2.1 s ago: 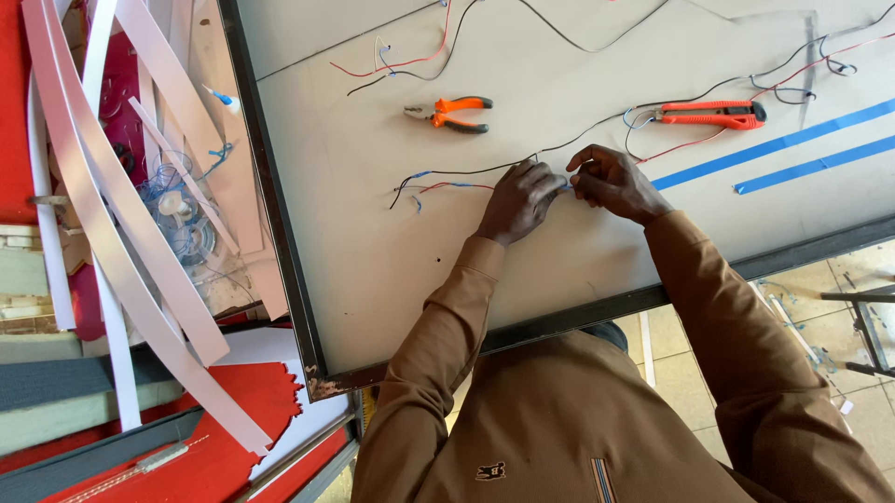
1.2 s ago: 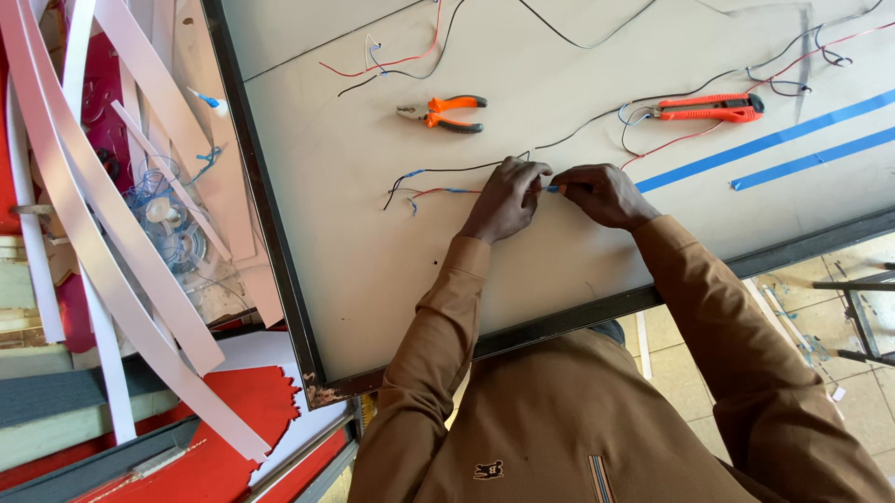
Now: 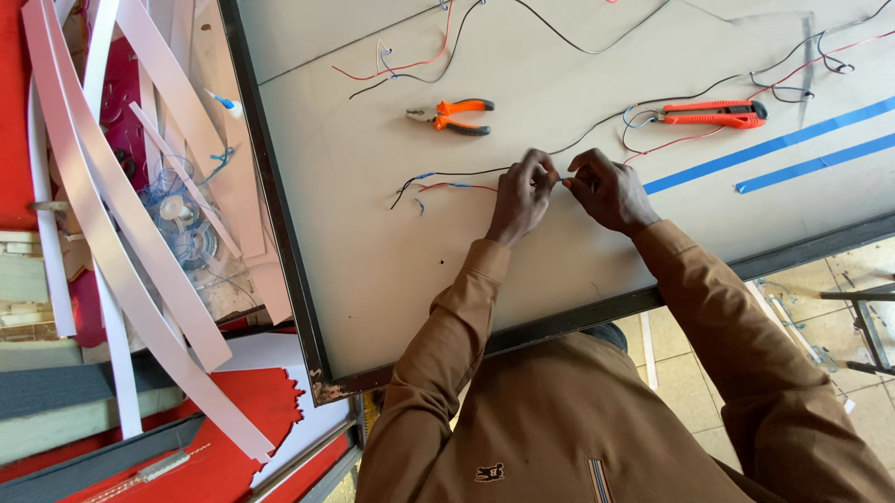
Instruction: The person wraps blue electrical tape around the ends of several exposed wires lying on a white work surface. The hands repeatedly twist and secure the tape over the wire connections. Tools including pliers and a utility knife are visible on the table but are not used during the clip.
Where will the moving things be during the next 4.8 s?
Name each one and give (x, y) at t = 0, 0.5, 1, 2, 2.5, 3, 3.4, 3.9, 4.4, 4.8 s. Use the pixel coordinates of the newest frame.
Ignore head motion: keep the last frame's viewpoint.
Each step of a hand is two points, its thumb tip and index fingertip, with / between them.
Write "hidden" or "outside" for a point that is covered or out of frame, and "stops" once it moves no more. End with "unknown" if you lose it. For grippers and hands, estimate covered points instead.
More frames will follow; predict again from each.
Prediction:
piece of blue tape: hidden hidden hidden hidden (634, 197) (631, 200) (626, 202) (628, 201) (633, 202) (653, 193)
left hand: (555, 175)/(553, 172) (556, 194)/(556, 186) (559, 180)/(558, 184) (563, 177)/(559, 178) (559, 172)/(558, 169) (558, 171)/(551, 157) (546, 178)/(537, 165) (545, 176)/(537, 165) (543, 174)/(539, 163) (541, 166)/(540, 151)
right hand: (568, 179)/(573, 167) (567, 169)/(560, 175) (567, 172)/(566, 174) (567, 171)/(571, 174) (624, 158)/(624, 155) (626, 195)/(621, 195) (618, 197)/(622, 197) (627, 196)/(626, 199) (623, 193)/(626, 197) (646, 183)/(645, 187)

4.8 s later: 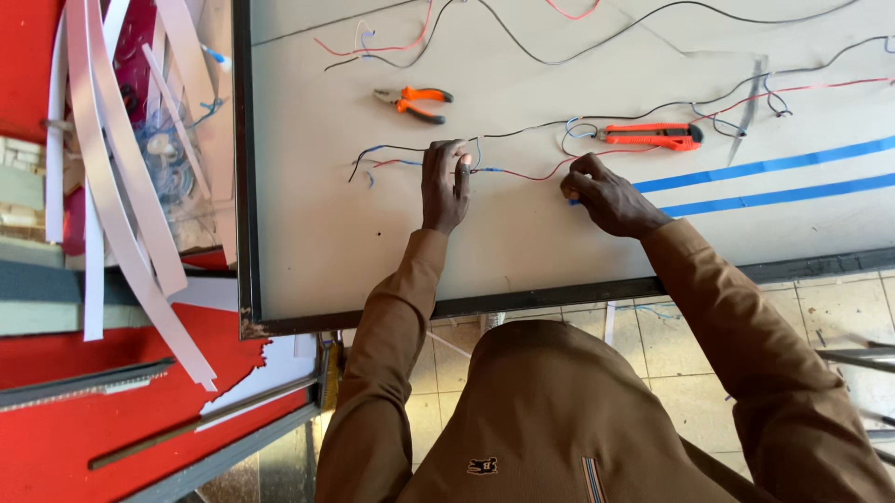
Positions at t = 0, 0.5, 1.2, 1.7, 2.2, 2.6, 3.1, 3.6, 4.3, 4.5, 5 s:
red and black wire harness: (487, 169) (522, 128) (483, 143) (476, 148) (481, 150) (481, 152) (477, 148) (486, 148) stops
piece of blue tape: (575, 201) (587, 160) (493, 152) (488, 179) (488, 178) (487, 181) (486, 179) (482, 149) (478, 147) (476, 146) (473, 137)
left hand: (466, 156)/(467, 142) (511, 152)/(516, 144) (477, 154)/(476, 152) (470, 153)/(468, 144) (474, 158)/(479, 153) (472, 155)/(483, 150) (468, 149)/(474, 152) stops
right hand: (573, 191)/(571, 195) (588, 139)/(580, 146) (491, 135)/(492, 114) (481, 143)/(498, 126) (480, 146)/(494, 128) (482, 148)/(491, 130) (477, 154)/(480, 133) (488, 149)/(491, 131) (494, 134)/(496, 137) (478, 116)/(493, 142) (476, 121)/(485, 138)

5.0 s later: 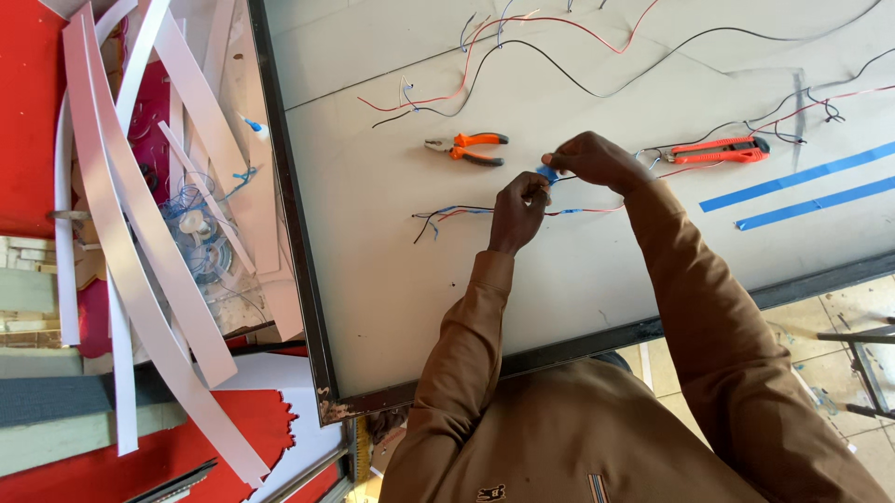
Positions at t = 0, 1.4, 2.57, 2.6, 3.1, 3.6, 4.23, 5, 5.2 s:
piece of blue tape: (547, 173) (552, 184) (550, 154) (550, 157) (558, 200) (558, 197) (555, 159) (549, 199) (550, 198)
right hand: (548, 158)/(554, 173) (575, 212)/(562, 205) (545, 167)/(544, 160) (545, 171)/(543, 164) (568, 208)/(557, 211) (570, 183)/(563, 179) (545, 158)/(555, 166) (566, 197)/(558, 197) (566, 178)/(569, 188)

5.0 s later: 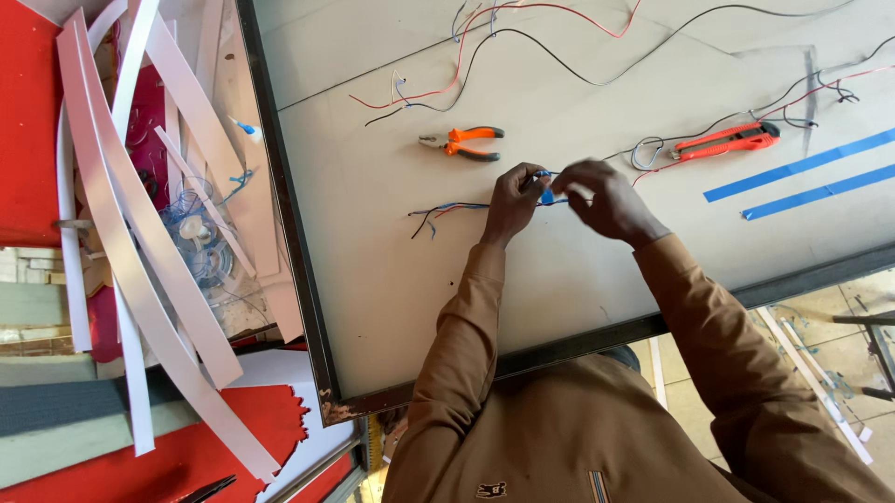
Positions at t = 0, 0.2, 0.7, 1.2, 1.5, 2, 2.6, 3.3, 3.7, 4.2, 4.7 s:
red and black wire harness: (552, 173) (557, 178) (565, 178) (547, 177) (560, 177) (568, 181) (551, 171) (567, 184) (560, 174) (554, 173) (556, 182)
piece of blue tape: (547, 194) (547, 193) (556, 154) (547, 197) (544, 196) (555, 159) (544, 191) (551, 171) (549, 170) (541, 188) (548, 176)
right hand: (564, 192)/(555, 192) (563, 172)/(567, 181) (550, 155)/(557, 154) (550, 195)/(546, 194) (572, 189)/(567, 166) (551, 157)/(554, 163) (558, 193)/(547, 192) (556, 158)/(555, 175) (546, 173)/(549, 170) (561, 202)/(553, 186) (559, 183)/(559, 184)

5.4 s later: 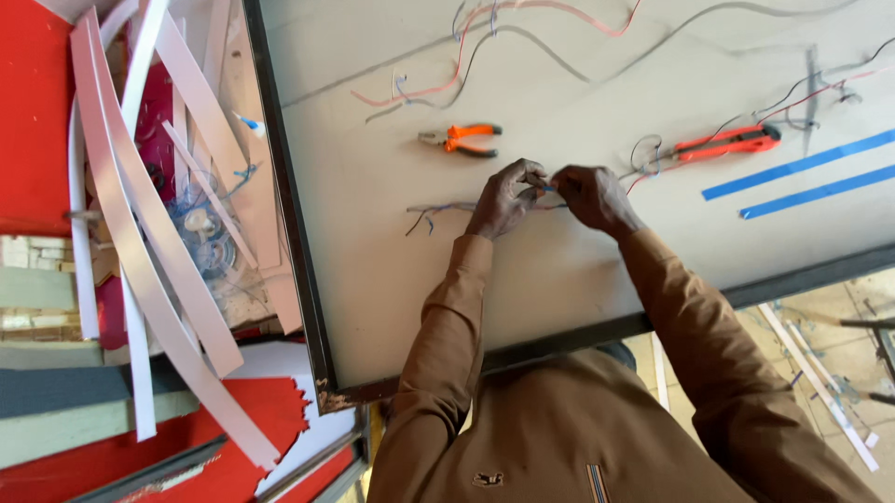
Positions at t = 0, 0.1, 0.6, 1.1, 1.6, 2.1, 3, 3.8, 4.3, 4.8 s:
red and black wire harness: (551, 183) (549, 180) (552, 180) (547, 182) (548, 184) (541, 184) (545, 183) (547, 186) (565, 175) (594, 173)
piece of blue tape: hidden hidden hidden hidden hidden hidden (770, 206) (770, 206) (770, 206) (835, 192)
left hand: (541, 192)/(547, 176) (537, 197)/(547, 189) (542, 181)/(543, 181) (538, 173)/(534, 152) (543, 174)/(530, 140) (534, 166)/(541, 185) (541, 182)/(548, 189) (543, 189)/(548, 195) (556, 184)/(553, 177) (728, 206)/(731, 194)
right hand: (557, 183)/(556, 186) (557, 176)/(550, 178) (556, 170)/(551, 173) (552, 178)/(554, 178) (552, 183)/(557, 189) (545, 179)/(551, 183) (548, 178)/(557, 184) (549, 186)/(559, 190) (631, 185)/(642, 174) (750, 210)/(765, 214)

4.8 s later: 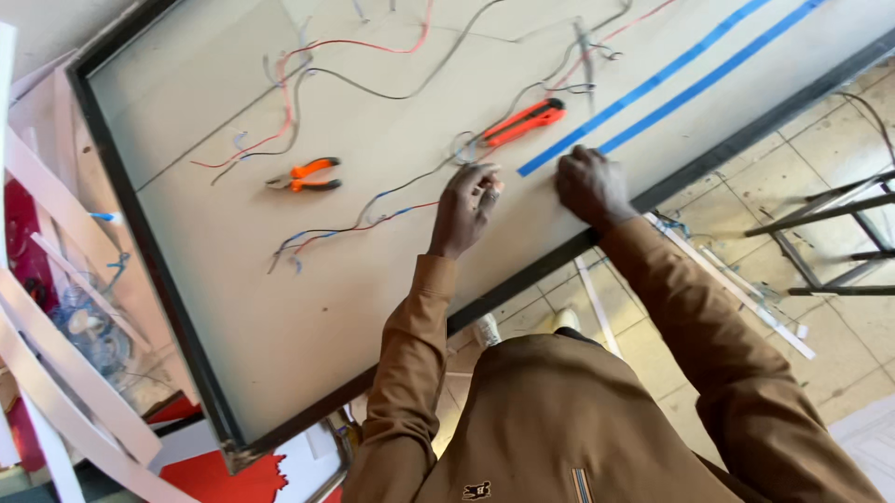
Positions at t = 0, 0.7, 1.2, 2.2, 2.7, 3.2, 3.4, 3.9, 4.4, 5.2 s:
red and black wire harness: (441, 170) (441, 170) (441, 170) (441, 170) (474, 155) (468, 135) (465, 134) (467, 138) stops
piece of blue tape: (607, 147) (609, 154) (577, 174) (508, 112) (475, 124) (484, 135) (474, 138) (472, 144) (471, 139) (476, 148)
left hand: (501, 183)/(501, 172) (535, 194)/(536, 182) (558, 184)/(558, 178) (501, 110)/(505, 106) (464, 155)/(457, 149) (451, 130)/(451, 130) (446, 129)/(447, 128) (449, 133)/(447, 119) (451, 136)/(446, 112) (452, 132)/(462, 129)
right hand: (556, 176)/(567, 177) (562, 173)/(568, 172) (571, 162)/(570, 149) (504, 129)/(501, 110) (482, 127)/(481, 128) (488, 142)/(492, 142) (463, 131)/(470, 141) (462, 131)/(463, 131) (462, 129)/(459, 131) (456, 124)/(461, 143)

